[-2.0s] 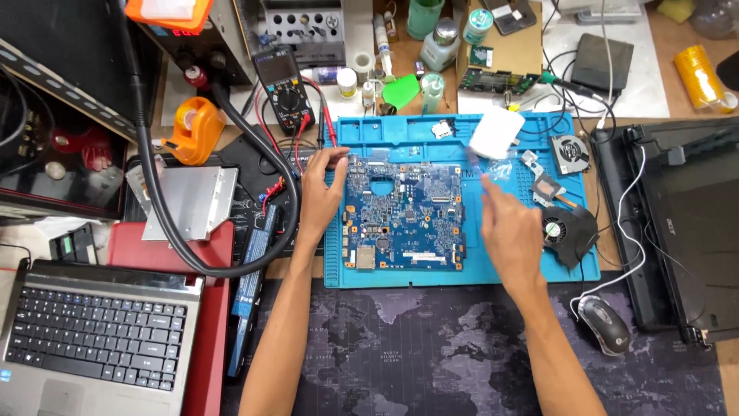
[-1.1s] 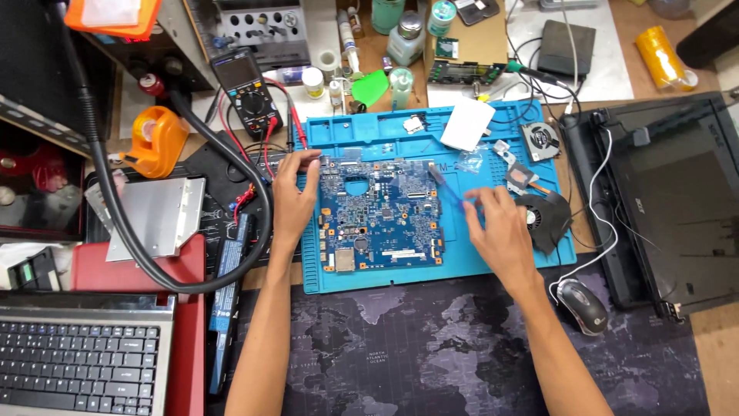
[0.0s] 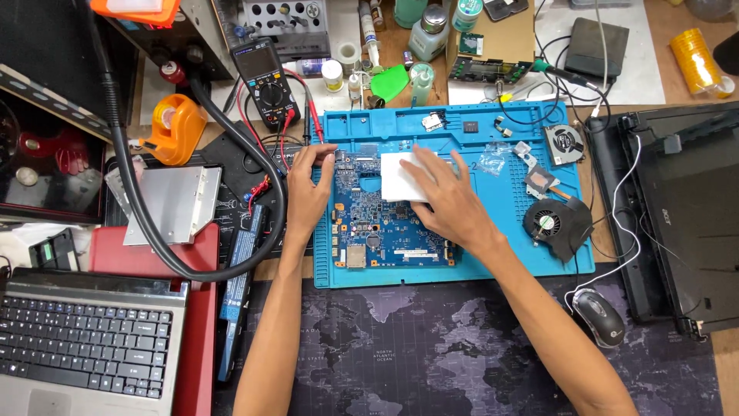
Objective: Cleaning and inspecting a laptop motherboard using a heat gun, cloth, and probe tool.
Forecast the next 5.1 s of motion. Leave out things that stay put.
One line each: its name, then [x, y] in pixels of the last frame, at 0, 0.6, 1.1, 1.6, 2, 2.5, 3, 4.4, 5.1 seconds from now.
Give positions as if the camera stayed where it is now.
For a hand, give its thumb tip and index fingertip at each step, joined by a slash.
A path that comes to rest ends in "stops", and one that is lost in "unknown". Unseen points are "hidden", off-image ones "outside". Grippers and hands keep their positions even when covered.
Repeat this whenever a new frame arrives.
white cleaning tissue: [404, 177] [412, 159] [416, 182] [412, 178] [416, 183] [422, 179] [407, 184] [400, 196] [415, 175]
right hand: [414, 198]/[401, 164] [417, 169]/[410, 153] [409, 203]/[395, 179] [386, 198]/[388, 170] [380, 205]/[394, 174] [379, 207]/[404, 171] [372, 222]/[384, 177] [357, 221]/[378, 184] [370, 201]/[394, 162]

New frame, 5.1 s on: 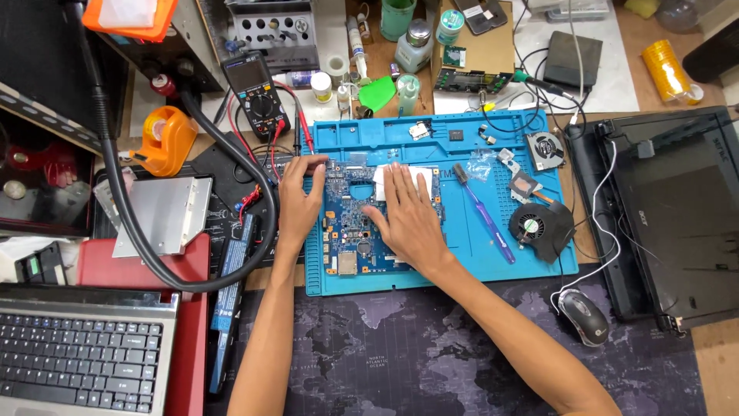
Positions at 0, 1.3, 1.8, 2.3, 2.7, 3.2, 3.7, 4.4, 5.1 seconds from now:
white cleaning tissue: [403, 183] [395, 189] [395, 193] [394, 195] [403, 186] [405, 183] [404, 181] [406, 174] [484, 131]
right hand: [360, 208]/[383, 170] [355, 214]/[369, 179] [355, 222]/[367, 183] [355, 229]/[366, 193] [359, 217]/[375, 182] [361, 212]/[376, 179] [360, 208]/[375, 176] [403, 186]/[392, 181] [393, 187]/[388, 177]

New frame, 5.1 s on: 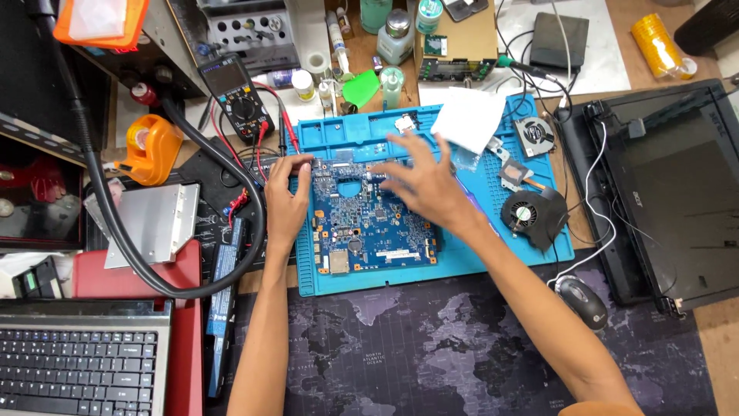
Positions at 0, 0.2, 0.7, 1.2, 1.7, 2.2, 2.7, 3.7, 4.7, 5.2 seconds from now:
purple toothbrush: [476, 206] [476, 206] [468, 193] [460, 181] [452, 196] [388, 220] [387, 220] [374, 205] [375, 208] [429, 201]
right hand: [380, 181]/[375, 172] [368, 187]/[363, 179] [403, 147]/[403, 156] [460, 191]/[465, 178] [450, 205]/[446, 183] [407, 233]/[390, 224] [405, 233]/[387, 223] [381, 218]/[367, 203] [389, 215]/[369, 206] [441, 212]/[423, 197]

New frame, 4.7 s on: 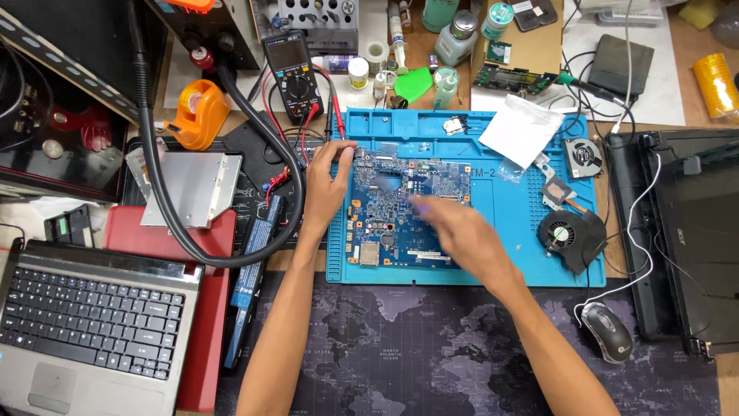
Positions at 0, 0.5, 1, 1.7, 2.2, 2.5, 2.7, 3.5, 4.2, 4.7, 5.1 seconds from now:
purple toothbrush: [419, 206] [473, 206] [513, 194] [472, 251] [482, 257] [527, 236] [479, 295] [470, 233] [410, 268] [408, 241] [404, 160]
right hand: [431, 215]/[411, 203] [483, 220]/[467, 202] [520, 212]/[512, 193] [481, 265]/[463, 249] [493, 271]/[478, 258] [529, 260]/[516, 245] [494, 305]/[479, 294] [471, 246]/[459, 233] [415, 275]/[403, 272] [410, 249]/[401, 249] [412, 169]/[403, 165]

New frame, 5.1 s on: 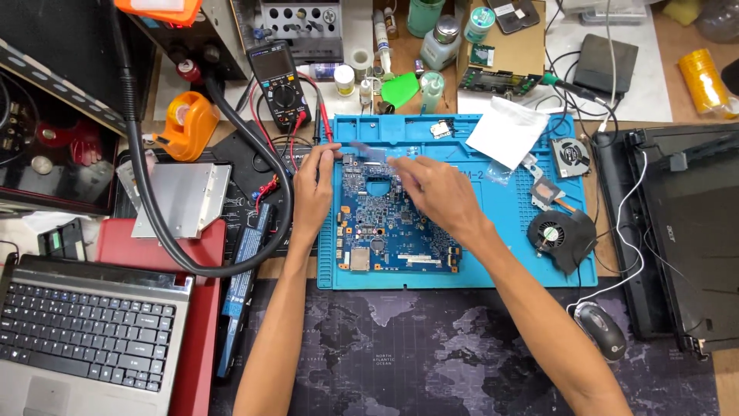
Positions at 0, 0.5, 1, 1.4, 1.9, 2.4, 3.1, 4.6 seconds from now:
purple toothbrush: [391, 164] [389, 186] [422, 178] [474, 187] [500, 194] [501, 220] [491, 270] [458, 203]
left hand: [325, 152]/[341, 145] [327, 152]/[344, 143] [330, 154]/[345, 147] [333, 155]/[348, 150] [336, 155]/[349, 150] [336, 156]/[347, 151] [335, 158]/[348, 151] [381, 213]/[382, 192]
right hand: [399, 173]/[391, 170] [398, 194]/[388, 188] [429, 193]/[420, 184] [477, 198]/[471, 187] [504, 206]/[499, 194] [501, 232]/[495, 218] [490, 274]/[478, 267] [450, 223]/[440, 212]

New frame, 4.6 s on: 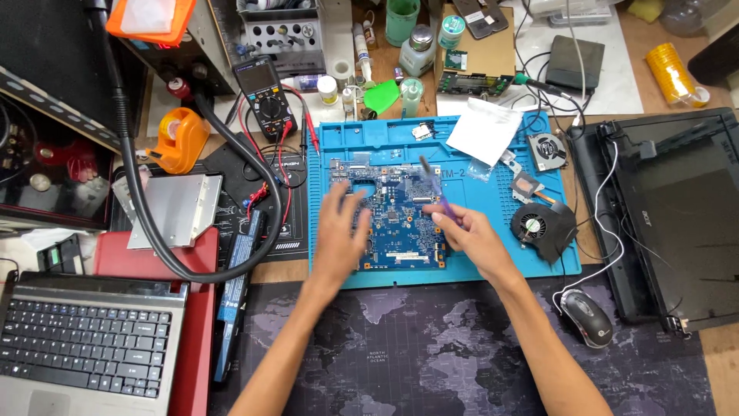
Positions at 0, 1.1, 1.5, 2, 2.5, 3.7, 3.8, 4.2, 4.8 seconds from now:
blue laptop motherboard: [387, 217] [384, 210] [326, 191] [293, 201] [409, 203] [401, 221] stops
purple toothbrush: [441, 199] [465, 178] [429, 171] [380, 161] [471, 180] [444, 184] [448, 181] [429, 181] [411, 199]
left hand: [368, 212]/[368, 193] [415, 249]/[394, 206] [337, 208]/[334, 179] [249, 207]/[256, 182] [350, 218]/[356, 200] [342, 182]/[345, 180] [343, 185]/[347, 182] [344, 185]/[346, 183] [335, 183]/[346, 182]
right hand: [434, 219]/[425, 209] [449, 190]/[439, 177] [364, 195]/[341, 165] [389, 175]/[361, 167] [481, 200]/[469, 186] [451, 200]/[443, 184] [457, 196]/[452, 179] [436, 198]/[430, 181] [420, 214]/[410, 197]

